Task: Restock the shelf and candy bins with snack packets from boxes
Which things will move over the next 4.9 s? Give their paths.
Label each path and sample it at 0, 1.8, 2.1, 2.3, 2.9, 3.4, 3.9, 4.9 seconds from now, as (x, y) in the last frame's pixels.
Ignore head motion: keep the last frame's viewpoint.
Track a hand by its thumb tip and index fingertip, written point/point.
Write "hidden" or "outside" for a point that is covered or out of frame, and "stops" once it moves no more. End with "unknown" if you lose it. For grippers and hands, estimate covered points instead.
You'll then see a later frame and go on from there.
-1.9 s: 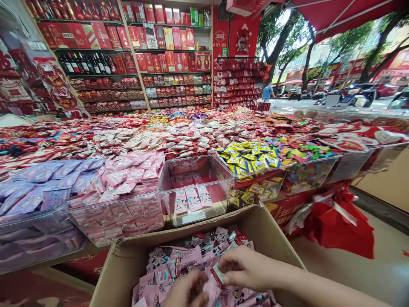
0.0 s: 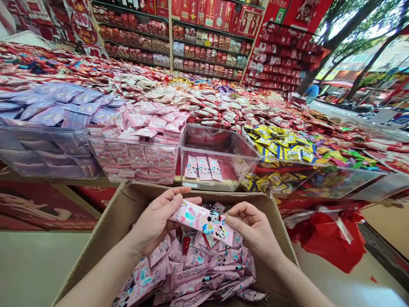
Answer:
pink cartoon snack packet: (202, 221) hidden (225, 165) (225, 168) (225, 170) (224, 169) stops
pink cartoon snack packet: hidden hidden hidden hidden (189, 217) (196, 224) (225, 208) (198, 226)
left hand: (185, 197)/(189, 191) (197, 213)/(203, 225) (202, 225)/(204, 233) (200, 248)/(200, 253) (185, 219)/(192, 211) (205, 244)/(199, 235) (205, 223)/(196, 197) (171, 200)/(176, 186)

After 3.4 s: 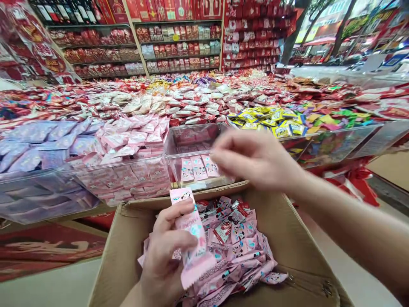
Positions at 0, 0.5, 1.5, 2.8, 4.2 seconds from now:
pink cartoon snack packet: (191, 236) (213, 210) (205, 229) (183, 160) (182, 156)
left hand: (208, 251)/(199, 245) (203, 230)/(191, 204) (163, 217)/(168, 200) (192, 225)/(196, 225) (214, 261)/(214, 255)
right hand: (206, 155)/(205, 167) (233, 187)/(233, 194) (227, 251)/(235, 249) (183, 162)/(180, 155) (206, 258)/(194, 239)

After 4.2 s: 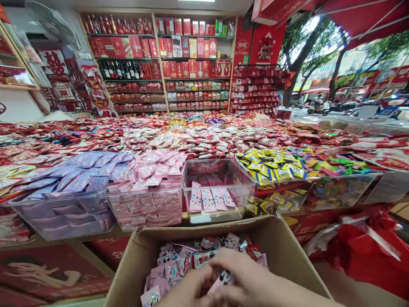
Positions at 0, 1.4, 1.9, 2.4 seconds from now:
pink cartoon snack packet: (222, 281) (212, 252) (213, 158) (204, 188)
left hand: outside/(225, 306) (204, 248)/(199, 236) (201, 246)/(203, 246) (206, 267)/(209, 266)
right hand: (219, 302)/(208, 277) (238, 300)/(224, 262) (227, 160)/(224, 162) (204, 186)/(204, 187)

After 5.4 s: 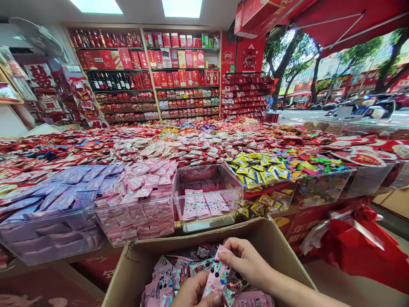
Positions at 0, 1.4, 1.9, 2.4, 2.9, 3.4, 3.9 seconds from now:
pink cartoon snack packet: (218, 275) (211, 265) (209, 264) (211, 260) (211, 271) (213, 260) (207, 184)
left hand: (222, 296)/(227, 287) (198, 264)/(194, 249) (197, 263)/(193, 251) (200, 260)/(193, 243) (197, 259)/(191, 238) (174, 246)/(187, 238) (198, 267)/(202, 264)

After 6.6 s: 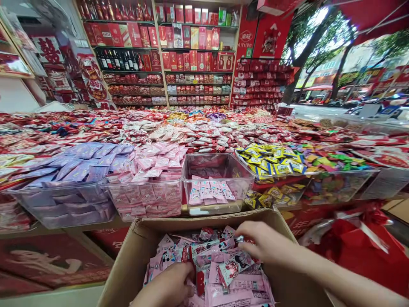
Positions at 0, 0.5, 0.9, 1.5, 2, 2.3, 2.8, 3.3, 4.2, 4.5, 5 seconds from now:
red and white snack packet: (234, 268) (230, 265) (219, 249) (210, 251) (211, 243) (205, 244) (223, 166) (226, 176) (229, 188) stops
red and white snack packet: hidden hidden hidden hidden hidden hidden hidden hidden hidden (216, 234) (230, 244)
left hand: (189, 290)/(194, 282) (196, 280)/(200, 272) (208, 250)/(209, 239) (204, 235)/(207, 244) (199, 229)/(202, 234) (197, 229)/(198, 239) (208, 244)/(207, 255) (210, 260)/(208, 267) (215, 241)/(213, 237) (220, 237)/(219, 235) (230, 253)/(227, 239)
right hand: (241, 243)/(236, 236) (243, 275)/(230, 252) (226, 258)/(226, 251) (219, 268)/(214, 256) (219, 251)/(220, 239) (223, 267)/(207, 252) (228, 166)/(224, 165) unknown

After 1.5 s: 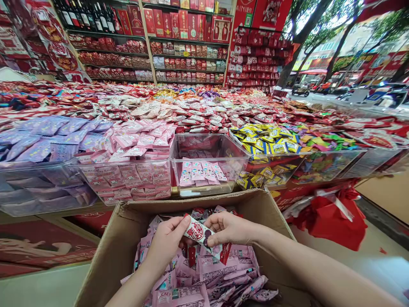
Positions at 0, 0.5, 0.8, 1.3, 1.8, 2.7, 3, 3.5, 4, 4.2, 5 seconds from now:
red and white snack packet: (199, 233) (201, 224) (194, 226) (215, 146) (217, 157) (220, 171) stops
red and white snack packet: hidden hidden hidden hidden hidden hidden (207, 215) (220, 224) (212, 219) (211, 222) (235, 228)
left hand: (193, 217)/(197, 225) (189, 212)/(192, 217) (186, 212)/(188, 221) (198, 226)/(197, 235) (200, 240)/(198, 246) (205, 221)/(203, 217) (210, 218)/(209, 216) (220, 233)/(217, 219) (203, 214)/(201, 212) (201, 211)/(199, 215) (205, 262)/(204, 262)
right hand: (209, 248)/(203, 236) (209, 232)/(210, 220) (213, 247)/(197, 234) (220, 145)/(216, 144) unknown

